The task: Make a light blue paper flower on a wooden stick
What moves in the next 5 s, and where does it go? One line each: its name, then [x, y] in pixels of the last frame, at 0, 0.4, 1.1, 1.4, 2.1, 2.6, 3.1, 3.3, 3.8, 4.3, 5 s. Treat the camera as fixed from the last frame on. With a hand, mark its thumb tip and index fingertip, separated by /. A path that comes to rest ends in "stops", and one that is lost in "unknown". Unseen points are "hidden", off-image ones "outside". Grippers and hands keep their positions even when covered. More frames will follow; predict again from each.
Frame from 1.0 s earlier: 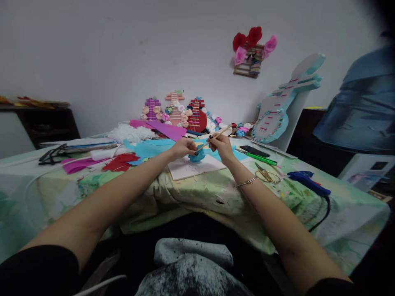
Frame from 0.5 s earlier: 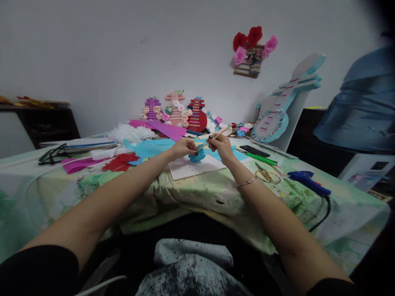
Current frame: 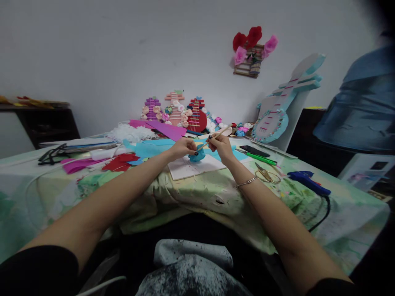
thin wooden stick: [213, 138] [213, 138] [213, 138] [214, 137] [228, 131] [224, 127] [205, 135] stops
right hand: [209, 137]/[210, 141] [208, 136]/[210, 141] [208, 137]/[209, 142] [208, 137]/[209, 141] [230, 124]/[227, 132] [221, 135]/[218, 129] [205, 147]/[202, 144] [203, 148]/[203, 146] [202, 146]/[204, 148] [203, 146]/[205, 148] [205, 148]/[207, 149]

